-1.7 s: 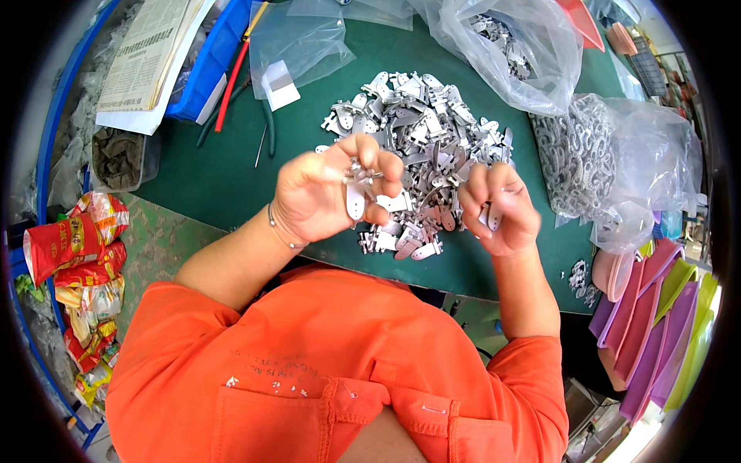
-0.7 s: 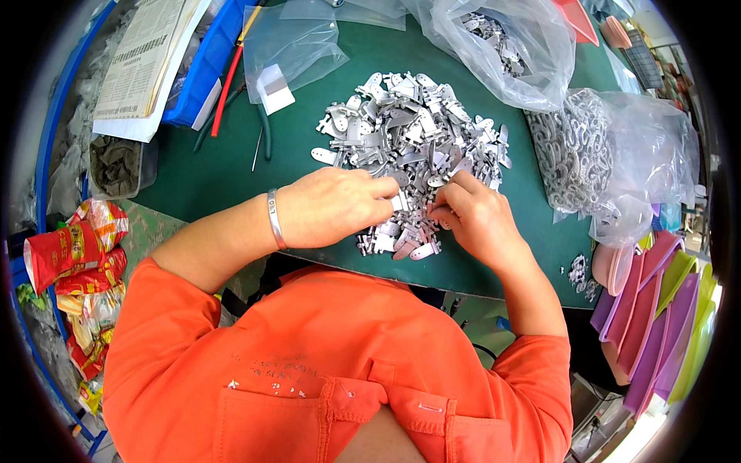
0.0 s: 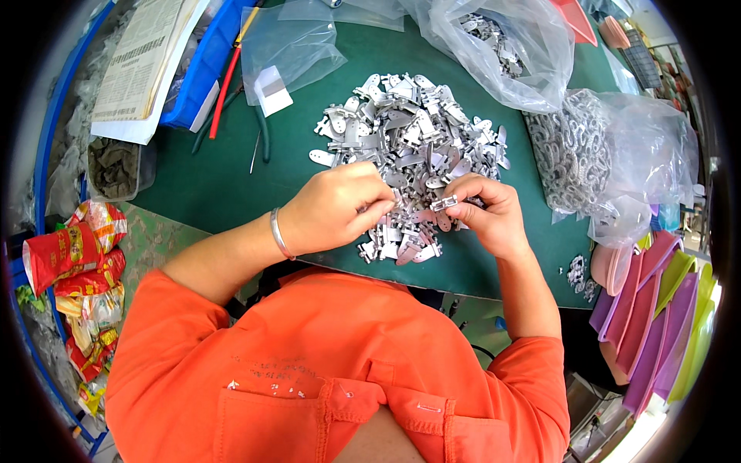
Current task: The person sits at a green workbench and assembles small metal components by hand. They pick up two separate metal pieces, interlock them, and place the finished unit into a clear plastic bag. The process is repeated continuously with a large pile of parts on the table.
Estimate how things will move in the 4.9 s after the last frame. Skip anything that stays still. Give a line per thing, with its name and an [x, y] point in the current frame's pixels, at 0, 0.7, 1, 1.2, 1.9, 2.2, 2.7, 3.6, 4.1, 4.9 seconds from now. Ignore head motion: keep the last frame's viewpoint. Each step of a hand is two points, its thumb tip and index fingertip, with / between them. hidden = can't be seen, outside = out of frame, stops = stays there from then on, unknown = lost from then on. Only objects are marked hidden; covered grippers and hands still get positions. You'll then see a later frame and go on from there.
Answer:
silver metal clip: hidden [351, 207] [296, 177] hidden hidden hidden hidden [428, 213] [533, 46] hidden
silver metal clip: [443, 204] [497, 202] hidden hidden hidden hidden hidden hidden hidden hidden
silver metal clip: hidden hidden hidden hidden [397, 185] [400, 179] [400, 174] [433, 179] hidden hidden
left hand: [384, 207]/[388, 200] [351, 161]/[363, 185] [291, 117]/[325, 136] [354, 172]/[357, 167] [393, 189]/[389, 176] [388, 178]/[387, 168] [395, 172]/[389, 170] [417, 194]/[416, 178] [406, 160]/[406, 148] [388, 213]/[383, 186]
right hand: [447, 212]/[450, 205] [510, 210]/[498, 209] [405, 211]/[401, 197] [405, 205]/[403, 197] [437, 202]/[432, 189] [440, 200]/[443, 189] [427, 193]/[427, 188] [454, 163]/[411, 168] [549, 28]/[530, 21] [450, 195]/[451, 183]

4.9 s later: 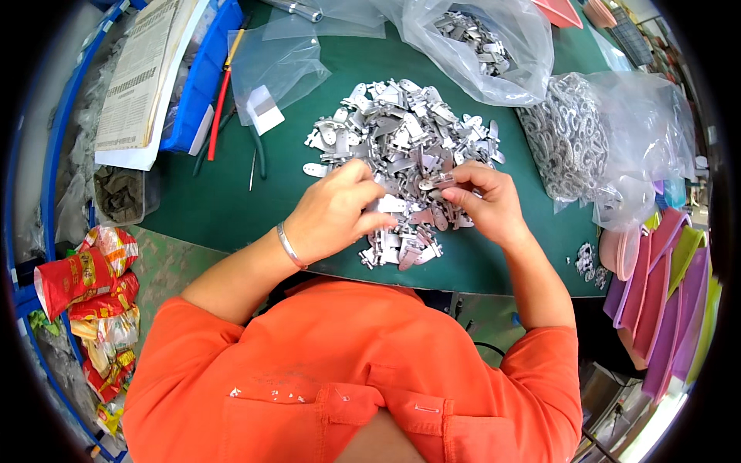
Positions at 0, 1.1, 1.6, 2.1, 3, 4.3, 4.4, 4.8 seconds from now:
silver metal clip: [438, 183] hidden hidden [405, 227] hidden hidden hidden hidden
left hand: [385, 218]/[377, 193] [373, 212]/[371, 187] [371, 218]/[370, 197] [385, 224]/[380, 199] [345, 193]/[333, 178] [359, 211]/[349, 199] [354, 220]/[356, 201] [344, 190]/[345, 183]
right hand: [445, 194]/[445, 183] [401, 216]/[409, 207] [406, 219]/[407, 209] [407, 234]/[410, 225] [403, 186]/[412, 174] [392, 197]/[393, 185] stops

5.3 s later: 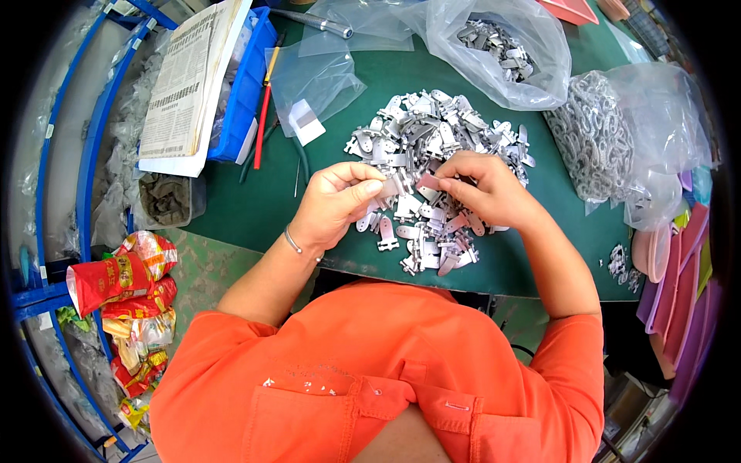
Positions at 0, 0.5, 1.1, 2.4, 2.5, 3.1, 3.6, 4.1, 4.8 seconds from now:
silver metal clip: [389, 186] [405, 188] [465, 166] hidden hidden hidden hidden hidden hidden
silver metal clip: [430, 183] [449, 198] hidden hidden hidden hidden hidden hidden hidden
silver metal clip: hidden hidden hidden [420, 188] [421, 191] [397, 200] hidden hidden [398, 197]
silver metal clip: hidden hidden hidden [477, 202] [471, 204] [504, 193] hidden hidden hidden
left hand: [374, 184]/[382, 184] [384, 187]/[395, 186] [458, 185]/[458, 177] [421, 195]/[415, 195] [422, 198]/[417, 194] [397, 197]/[408, 185] [407, 191]/[404, 178] [410, 195]/[409, 175] [426, 203]/[427, 192]
right hand: [443, 185]/[439, 184] [454, 195]/[445, 190] [471, 130]/[440, 125] [487, 200]/[489, 194] [481, 202]/[481, 198] [505, 212]/[498, 175] [465, 209]/[469, 192] [472, 204]/[492, 206] [470, 212]/[470, 207]

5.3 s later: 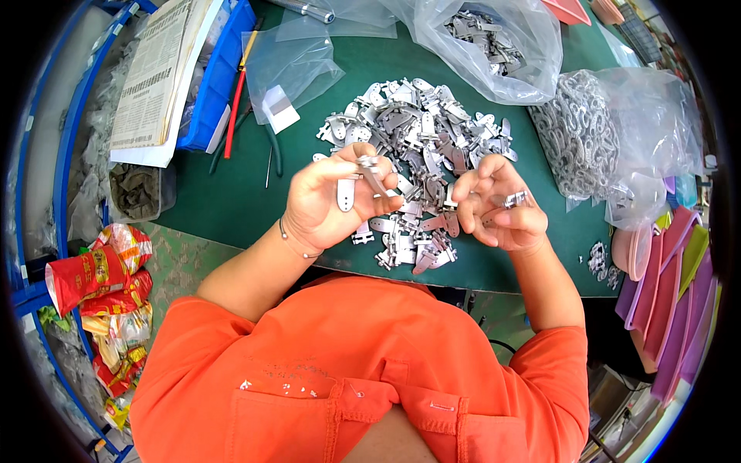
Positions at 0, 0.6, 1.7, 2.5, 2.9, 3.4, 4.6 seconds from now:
silver metal clip: hidden hidden [399, 182] [393, 197] [384, 187] [401, 178] hidden
silver metal clip: hidden hidden [443, 172] [479, 110] hidden hidden hidden
left hand: [356, 159]/[377, 152] [406, 210]/[405, 196] [390, 189]/[393, 184] [387, 189]/[395, 178] [381, 189]/[383, 176] [387, 183]/[388, 171] [348, 205]/[347, 184]
right hand: [504, 203]/[486, 178] [460, 172]/[450, 161] [451, 168]/[449, 168] [489, 99]/[481, 101] outside [407, 196]/[410, 176] [398, 197]/[402, 191]

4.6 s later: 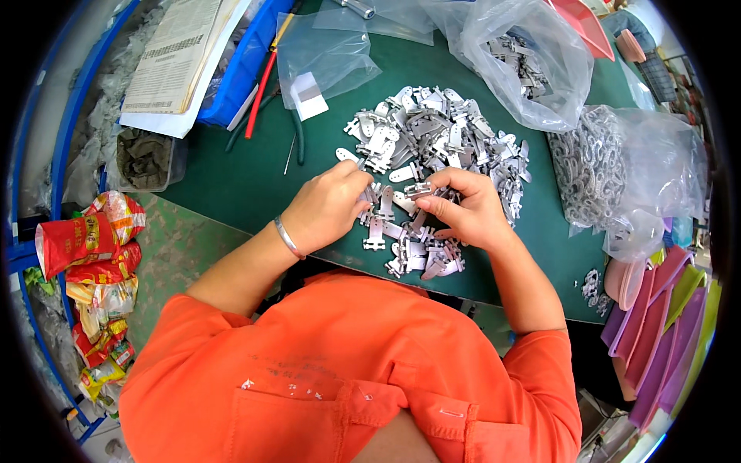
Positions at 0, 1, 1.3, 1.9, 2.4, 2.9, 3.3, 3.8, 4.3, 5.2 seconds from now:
silver metal clip: [419, 191] [414, 189] [431, 197] [543, 76] hidden hidden hidden hidden hidden hidden
silver metal clip: hidden hidden hidden hidden hidden hidden [421, 186] [421, 188] [334, 160] hidden
left hand: [364, 204]/[367, 182] [396, 191]/[390, 183] [392, 180]/[383, 173] [392, 178]/[392, 161] [395, 210]/[398, 179] [394, 202]/[406, 190] [405, 173]/[414, 163] [411, 197]/[417, 161] [364, 172]/[369, 159] [362, 193]/[370, 172]
right hand: [418, 202]/[422, 197] [407, 203]/[414, 194] [423, 207]/[423, 189] [555, 53]/[540, 46] [450, 199]/[462, 183] [442, 208]/[446, 194] [441, 205]/[450, 196] [442, 205]/[450, 198] [463, 206]/[460, 184] [462, 223]/[470, 214]

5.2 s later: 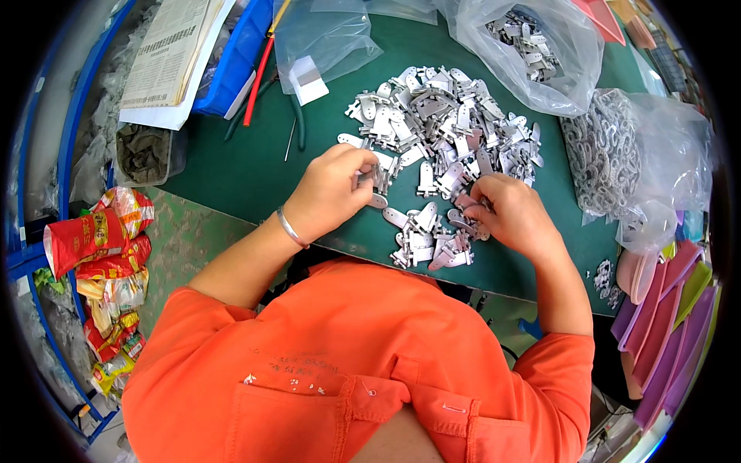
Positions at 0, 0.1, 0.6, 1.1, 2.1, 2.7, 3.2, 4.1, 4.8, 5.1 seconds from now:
thin metal pin: [289, 140] [289, 140] [289, 140] [289, 140] [289, 140] [289, 140] [289, 140] hidden [311, 176] [323, 185]
silver metal clip: [373, 174] [373, 169] [418, 195] [419, 202] [425, 207] [425, 196] [415, 196] [320, 184] [326, 182] [330, 184]
silver metal clip: [467, 204] [461, 202] [449, 200] [450, 205] [445, 208] [465, 202] [459, 197] hidden hidden hidden
left hand: [367, 179]/[374, 156] [371, 178]/[378, 158] [402, 199]/[408, 185] [402, 202]/[407, 194] [404, 211]/[406, 203] [406, 206]/[401, 197] [400, 201]/[398, 191] [318, 189]/[311, 185] [321, 189]/[317, 187] [323, 192]/[319, 187]
right hand: [472, 209]/[481, 200] [468, 205]/[474, 197] [447, 206]/[450, 195] [457, 205]/[453, 195] [445, 212]/[438, 199] [431, 211]/[429, 190] [433, 192]/[424, 185] [301, 157]/[303, 152] [342, 162]/[324, 158] [360, 181]/[339, 170]

